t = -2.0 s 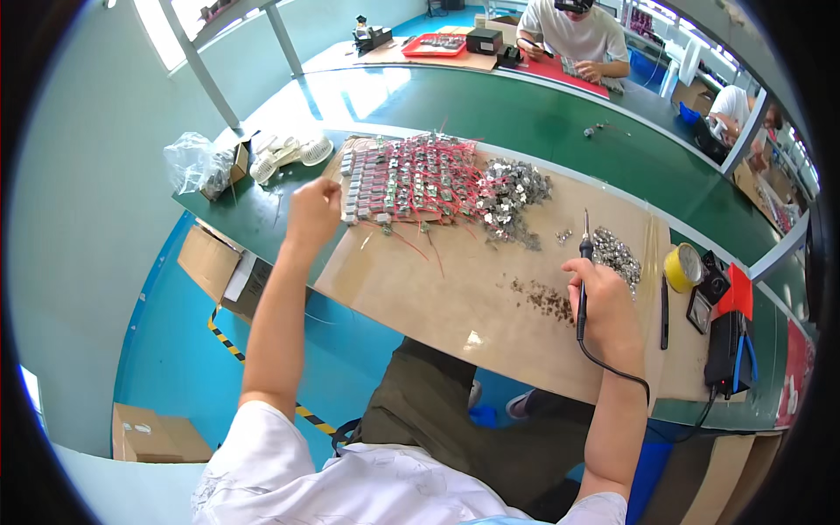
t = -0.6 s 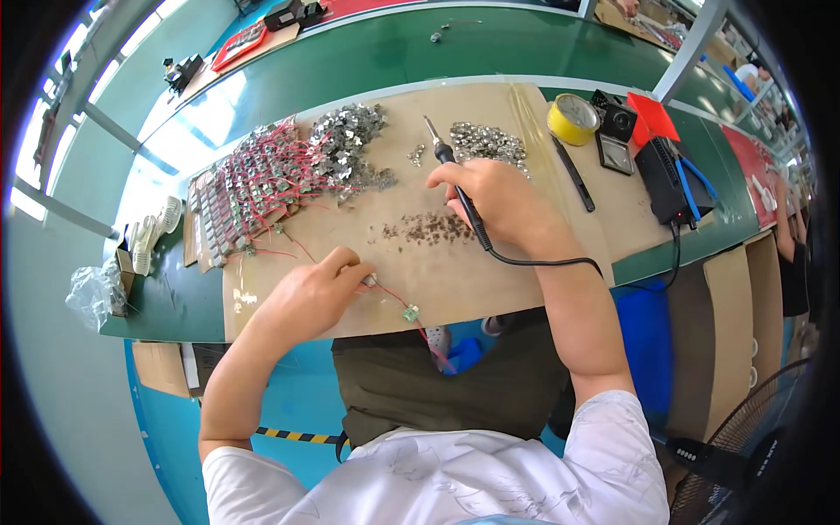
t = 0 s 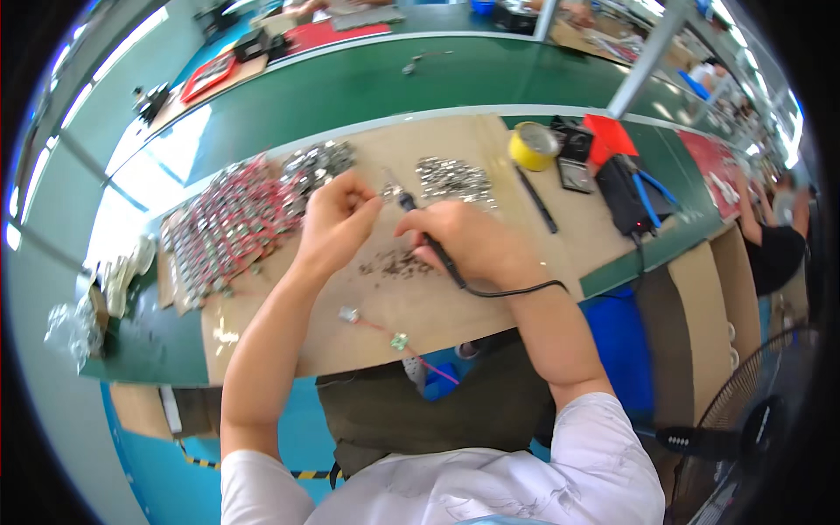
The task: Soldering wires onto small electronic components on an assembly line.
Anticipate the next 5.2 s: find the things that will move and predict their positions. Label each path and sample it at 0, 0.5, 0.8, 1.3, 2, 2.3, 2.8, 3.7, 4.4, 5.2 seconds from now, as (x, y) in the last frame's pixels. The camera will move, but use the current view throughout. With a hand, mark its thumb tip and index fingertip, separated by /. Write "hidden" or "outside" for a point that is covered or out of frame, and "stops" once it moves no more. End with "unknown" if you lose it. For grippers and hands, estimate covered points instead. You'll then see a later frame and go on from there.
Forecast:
black soldering iron: (425, 234) (505, 246) (496, 269) (488, 266) (487, 266) (487, 265) (499, 266) (440, 283) (463, 275) (485, 267)
small battery with green circuit board and red wires: (398, 341) (398, 341) (398, 341) (398, 341) (398, 341) (398, 341) (398, 341) (405, 302) (396, 288) (404, 271)
thin solder wire: (339, 381) (348, 378) (351, 379) (354, 380) (354, 379) (354, 380) (354, 382) (320, 381) (321, 379) (336, 381)
left hand: (378, 199)/(372, 204) (396, 224)/(386, 229) (388, 240)/(385, 240) (390, 246)/(387, 246) (389, 246)/(387, 247) (390, 246)/(387, 247) (389, 244)/(385, 245) (397, 314)/(406, 290) (398, 300)/(403, 278) (399, 249)/(397, 250)
right hand: (425, 248)/(407, 232) (491, 247)/(488, 217) (483, 260)/(475, 249) (472, 258)/(466, 248) (470, 259)/(464, 249) (471, 258)/(464, 247) (482, 262)/(472, 243) (423, 315)/(412, 289) (438, 296)/(428, 271) (477, 271)/(471, 246)

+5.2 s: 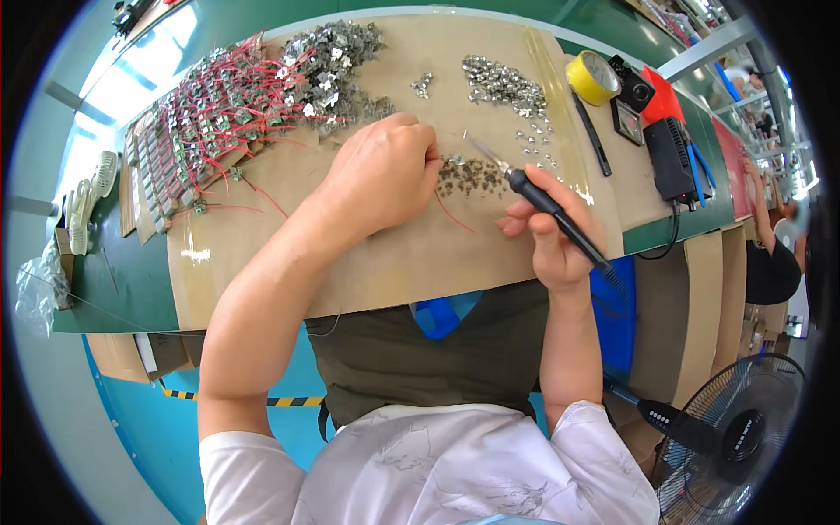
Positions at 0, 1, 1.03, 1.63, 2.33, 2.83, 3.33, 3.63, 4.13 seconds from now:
black soldering iron: (541, 199) (540, 203) (540, 203) (552, 207) (616, 231) (552, 227) (536, 200) (542, 196) (538, 190)
right hand: (533, 203)/(525, 170) (527, 188)/(517, 171) (528, 188)/(518, 171) (544, 193)/(532, 173) (597, 219)/(605, 204) (537, 220)/(538, 205) (516, 201)/(520, 179) (526, 196)/(525, 173) (516, 193)/(517, 169)

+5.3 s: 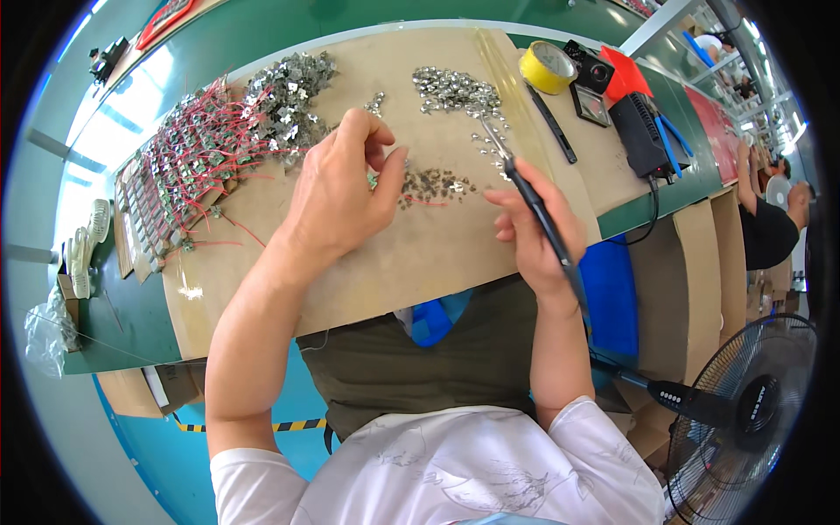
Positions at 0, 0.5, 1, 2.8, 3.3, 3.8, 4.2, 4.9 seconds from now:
black soldering iron: (529, 196) (542, 227) (534, 227) (541, 227) (540, 229) (536, 223) stops
small battery with green circuit board and red wires: (375, 182) (421, 191) (433, 184) (426, 190) (431, 185) (438, 181) stops
thin solder wire: (324, 341) (354, 335) (354, 337) (352, 336) stops
left hand: (397, 155)/(384, 141) (425, 186)/(418, 184) (425, 185)/(419, 183) (428, 191)/(424, 184) (428, 189)/(421, 183) (432, 185)/(427, 182) stops
right hand: (505, 200)/(510, 167) (530, 210)/(520, 196) (521, 211)/(513, 202) (529, 210)/(519, 197) (526, 210)/(516, 198) stops

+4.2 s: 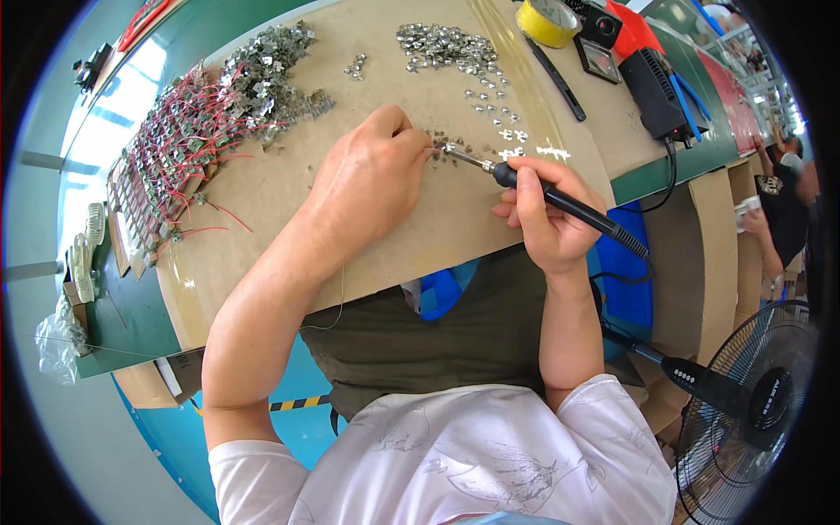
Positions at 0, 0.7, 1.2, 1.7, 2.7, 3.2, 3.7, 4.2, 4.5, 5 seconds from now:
black soldering iron: (539, 190) (537, 191) (558, 151) (360, 61) (469, 81) (463, 87) (476, 67) (464, 94) stops
small battery with green circuit board and red wires: (428, 150) (430, 148) (429, 143) (428, 143) (425, 141) (400, 158) (347, 146) outside stops
small battery with green circuit board and red wires: hidden hidden hidden hidden hidden hidden hidden hidden (97, 208) (113, 198)
thin solder wire: (339, 316) (340, 316) (349, 311) (360, 304) (341, 316) (330, 319) (330, 317) (331, 316) hidden hidden
left hand: (421, 154)/(424, 148) (419, 154)/(424, 149) (416, 166)/(418, 167) (426, 170)/(425, 168) (420, 160)/(427, 156) (409, 157)/(412, 147) (322, 163)/(305, 166) (324, 26)/(303, 38) (193, 163)/(194, 157) (126, 206)/(123, 190)
right hand: (523, 171)/(514, 161) (522, 171)/(513, 161) (540, 140)/(529, 115) (351, 101)/(326, 72) (441, 108)/(425, 74) (438, 113)/(422, 81) (447, 85)/(439, 52) (447, 111)/(433, 85) (450, 112)/(428, 85) (453, 115)/(432, 88)

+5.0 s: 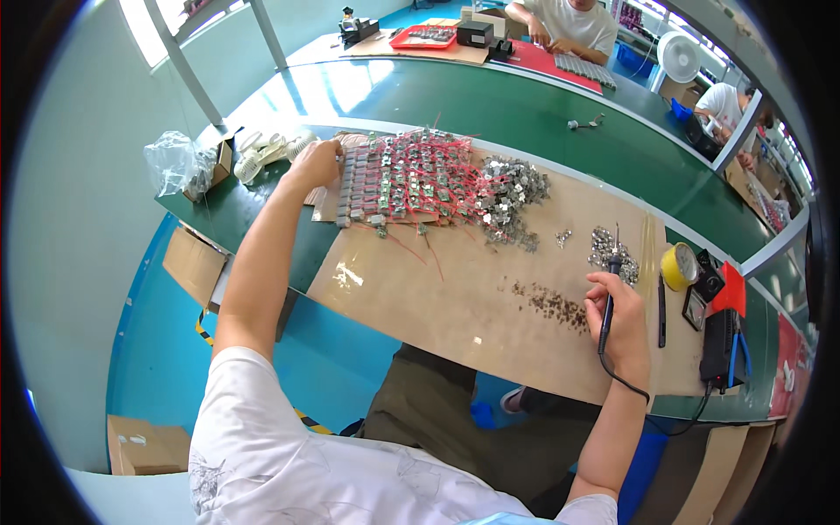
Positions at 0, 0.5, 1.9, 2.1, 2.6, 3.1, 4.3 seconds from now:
black soldering iron: (610, 293) (606, 296) (623, 324) (620, 336) (616, 353) (614, 351) (609, 355)
small battery with green circuit board and red wires: (336, 150) (312, 142) (528, 362) stops
left hand: (334, 164)/(339, 151) (312, 136)/(308, 133) (567, 264)/(554, 265) (565, 275)/(555, 271) (551, 286)/(550, 287) (551, 288)/(549, 288) (562, 269)/(557, 264)
right hand: (593, 303)/(595, 279) (593, 300)/(592, 277) (602, 314)/(611, 285) (609, 334)/(621, 304) (612, 336)/(609, 323) (608, 334)/(605, 324) (588, 351)/(597, 331)

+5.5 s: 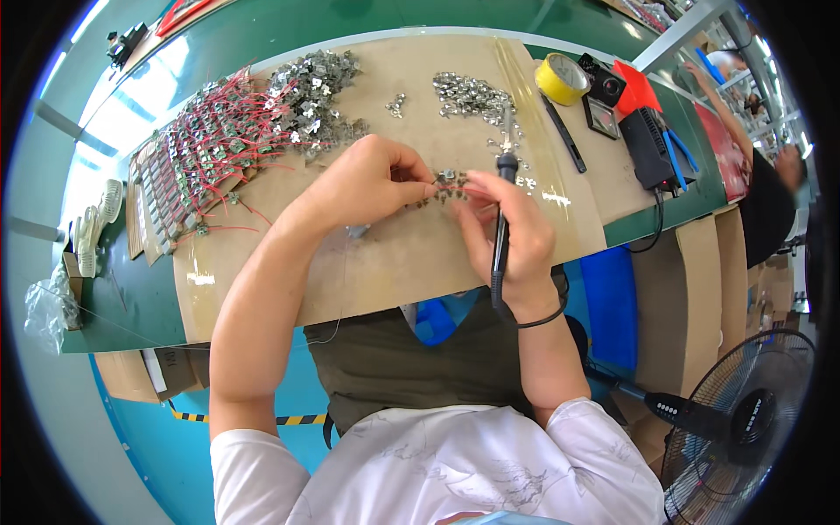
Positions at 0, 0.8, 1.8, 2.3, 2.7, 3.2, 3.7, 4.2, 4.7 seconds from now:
black soldering iron: (504, 203) (539, 195) (525, 208) (523, 208) (572, 203) (537, 206) (505, 195) stops
small battery with green circuit board and red wires: (444, 185) (428, 198) (433, 201) (434, 204) (434, 206) (440, 206) (446, 212) (440, 210) (436, 203)
thin solder wire: (335, 331) (343, 334) (347, 330) (346, 331) (345, 331) (348, 330) (356, 329) (351, 331) (348, 332)
left hand: (428, 191)/(424, 189) (425, 174)/(423, 172) (424, 169)/(420, 169) unknown
right hand: (468, 206)/(473, 175) (524, 193)/(518, 161) (507, 194)/(501, 183) (509, 195)/(500, 183) (558, 196)/(555, 174) (520, 197)/(516, 182) (490, 192)/(484, 175) stops

